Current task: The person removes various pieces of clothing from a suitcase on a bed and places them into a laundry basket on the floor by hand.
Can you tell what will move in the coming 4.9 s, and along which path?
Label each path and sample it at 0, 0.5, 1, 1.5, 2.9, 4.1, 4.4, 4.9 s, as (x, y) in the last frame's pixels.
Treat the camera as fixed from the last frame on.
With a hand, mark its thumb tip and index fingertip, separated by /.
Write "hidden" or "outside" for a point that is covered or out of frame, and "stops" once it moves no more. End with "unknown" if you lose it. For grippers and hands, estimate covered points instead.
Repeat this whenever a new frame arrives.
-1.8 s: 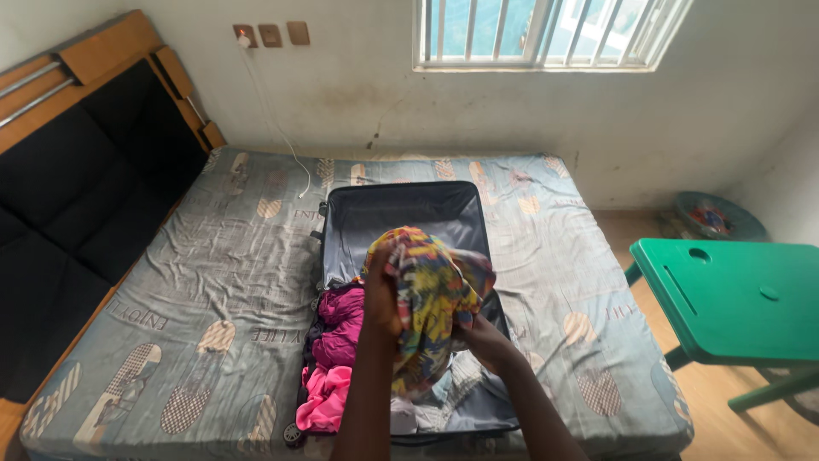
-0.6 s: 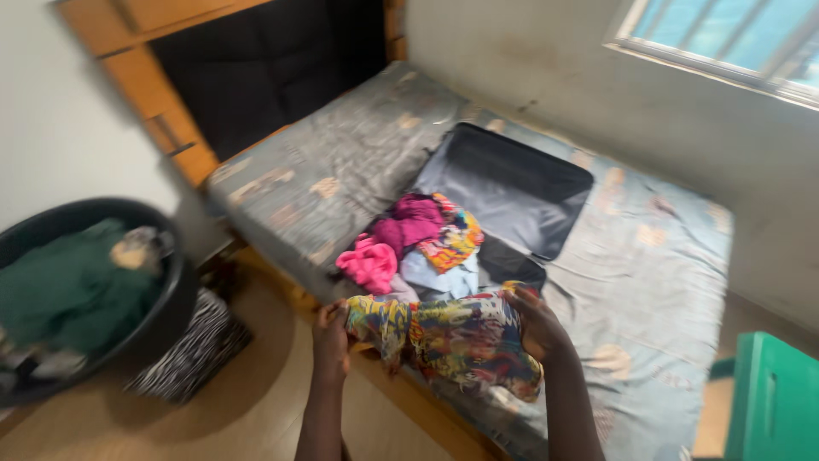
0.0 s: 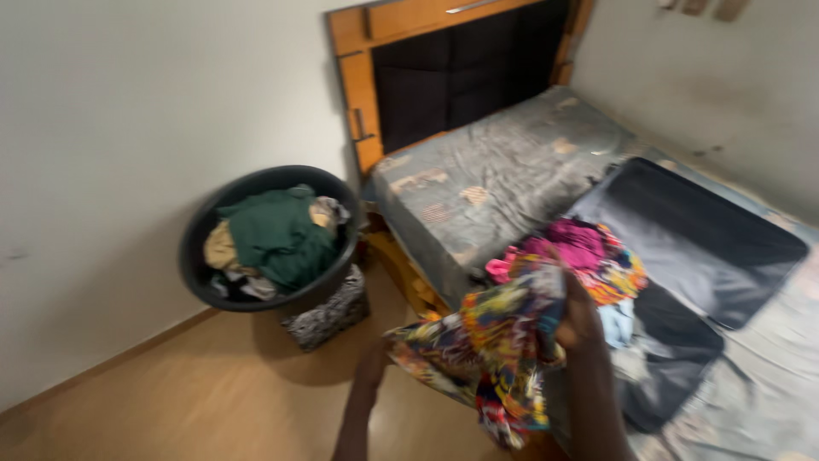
yellow multicolour print garment: (499, 346) (328, 265) (282, 217) (285, 196) (290, 208) stops
light grey garment: (537, 309) (537, 309) (537, 309) (537, 309) (537, 309) (537, 309) (537, 295) (568, 293)
left hand: (391, 338)/(391, 334) (129, 299)/(198, 253) (94, 180)/(148, 152) (169, 205)/(208, 192) (309, 232)/(349, 240) (530, 278)/(550, 307) (506, 257)/(519, 280) (528, 273)/(527, 288)
right hand: (568, 267)/(545, 245) (441, 213)/(392, 208) (337, 107)/(287, 115) (320, 145)/(306, 161) (402, 267)/(393, 262) (553, 323)/(564, 328) (526, 308)/(552, 307) (609, 286)/(596, 286)

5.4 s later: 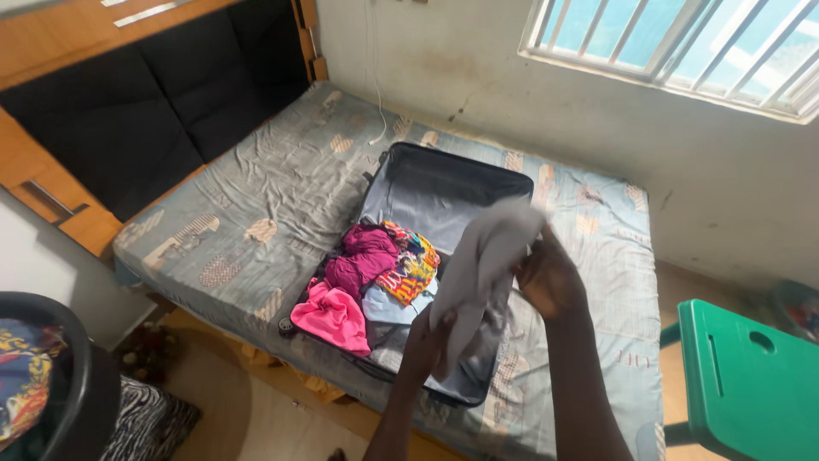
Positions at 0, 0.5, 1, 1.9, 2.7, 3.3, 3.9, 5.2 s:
light grey garment: (484, 275) (417, 330) (375, 267) (409, 301) (315, 453) outside outside outside
left hand: (450, 316)/(453, 308) (404, 272)/(424, 290) (361, 251)/(370, 254) (334, 244)/(357, 232) outside outside outside outside
right hand: (550, 226)/(522, 224) (432, 322)/(438, 277) (408, 243)/(405, 256) (478, 309)/(483, 308) (318, 361)/(311, 361) (130, 439)/(137, 457) outside (24, 349)/(58, 338)

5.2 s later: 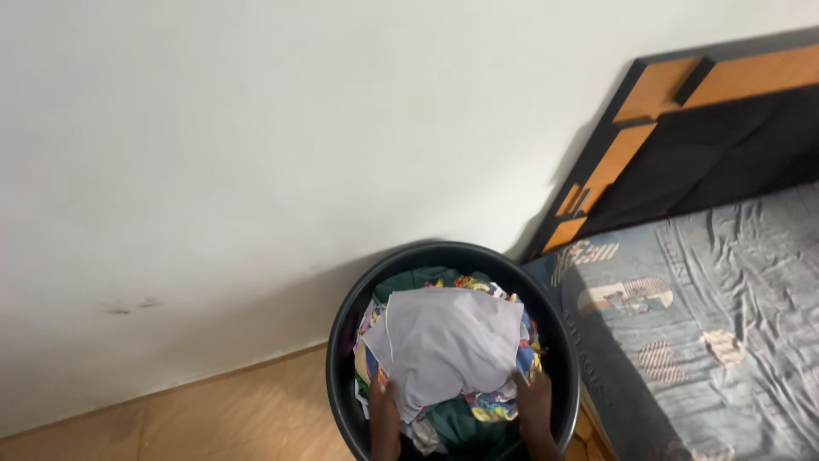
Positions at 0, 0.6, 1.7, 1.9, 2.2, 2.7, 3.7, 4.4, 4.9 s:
light grey garment: (445, 343) (444, 342) (453, 365) stops
left hand: (390, 377)/(387, 368) (445, 359)/(428, 339) outside outside outside outside unknown
right hand: (511, 366)/(521, 363) (496, 367)/(489, 359) outside outside outside outside unknown

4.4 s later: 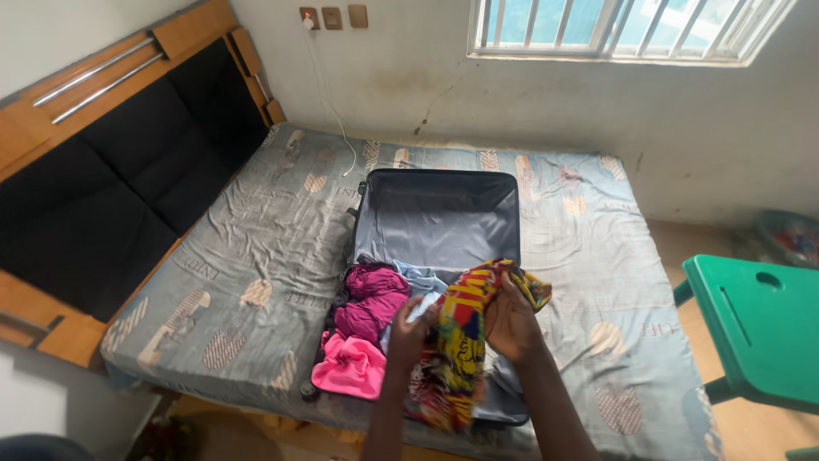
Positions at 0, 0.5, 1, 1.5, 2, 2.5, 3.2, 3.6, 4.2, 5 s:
red, yellow and navy print garment: (467, 336) (429, 346) (499, 405) outside outside outside outside outside outside outside
left hand: (430, 309)/(421, 298) (433, 308)/(431, 313) (427, 365)/(439, 352) outside outside unknown
right hand: (506, 275)/(482, 274) (447, 309)/(437, 300) (542, 321)/(518, 326) (512, 339)/(497, 343) outside outside outside outside outside outside

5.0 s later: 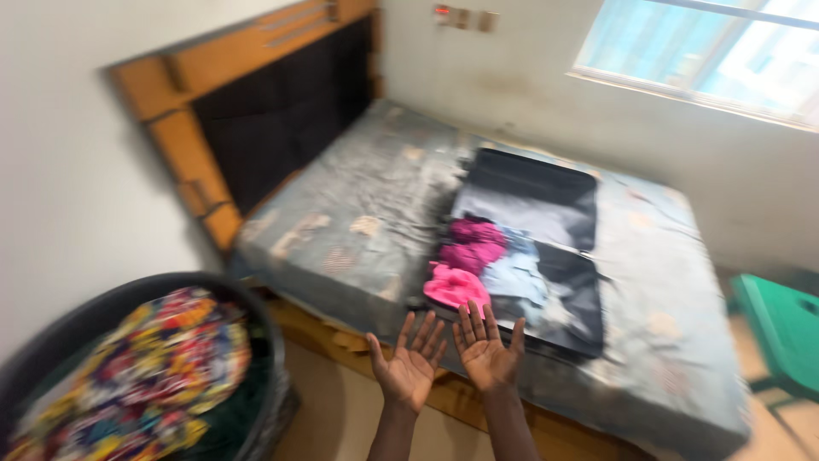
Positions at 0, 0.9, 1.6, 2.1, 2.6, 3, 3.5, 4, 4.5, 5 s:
light blue garment: (514, 271) (514, 271) (497, 247) (518, 222) (632, 274) (642, 249) (589, 224) (560, 236) (612, 273) (579, 350)
left hand: (368, 334)/(415, 312) (481, 264)/(507, 269) (487, 204)/(519, 204) (474, 240)/(479, 250) (572, 271)/(579, 275) (618, 198)/(617, 200) (578, 166)/(582, 164) (555, 235)/(546, 223) (573, 219)/(574, 230) (562, 310)/(578, 297)
right hand: (525, 319)/(485, 305) (578, 291)/(557, 293) (500, 268)/(514, 276) (537, 236)/(530, 237) (674, 253)/(647, 250) (690, 284)/(677, 293) (585, 243)/(579, 234) (569, 209)/(553, 216) (676, 232)/(651, 216) (567, 346)/(547, 320)

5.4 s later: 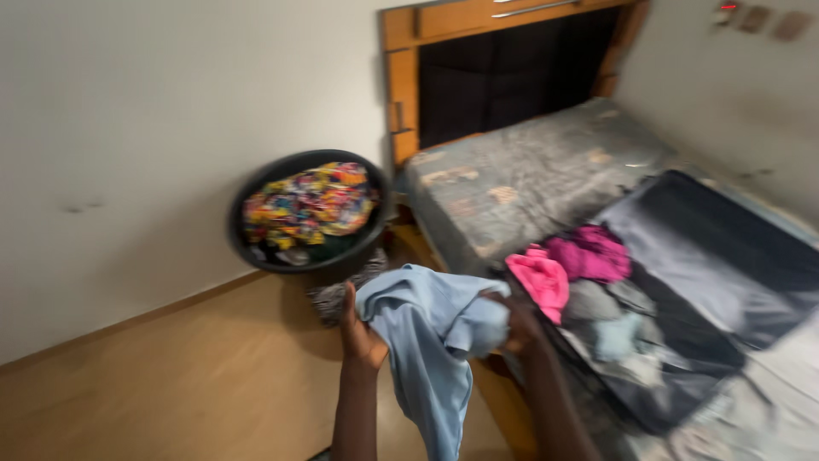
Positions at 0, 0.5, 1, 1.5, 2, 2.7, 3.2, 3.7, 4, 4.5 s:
light blue garment: (429, 336) (320, 265) (248, 208) (260, 82) (268, 126) (290, 157) (288, 163) (290, 177) (290, 177) hidden
left hand: (362, 280)/(391, 278) (291, 253)/(310, 248) (221, 222)/(239, 217) (159, 103)/(206, 86) (246, 179)/(255, 179) (316, 220)/(301, 200) (311, 222)/(293, 206) (390, 207)/(417, 221) (451, 220)/(492, 242) (519, 238)/(553, 264)
right hand: (488, 295)/(484, 282) (405, 268)/(394, 271) (362, 197)/(347, 203) (358, 51)/(319, 57) (345, 168)/(345, 156) (312, 213)/(338, 195) (327, 202)/(340, 207) (460, 255)/(461, 260) (573, 312)/(562, 290) (611, 337)/(599, 327)

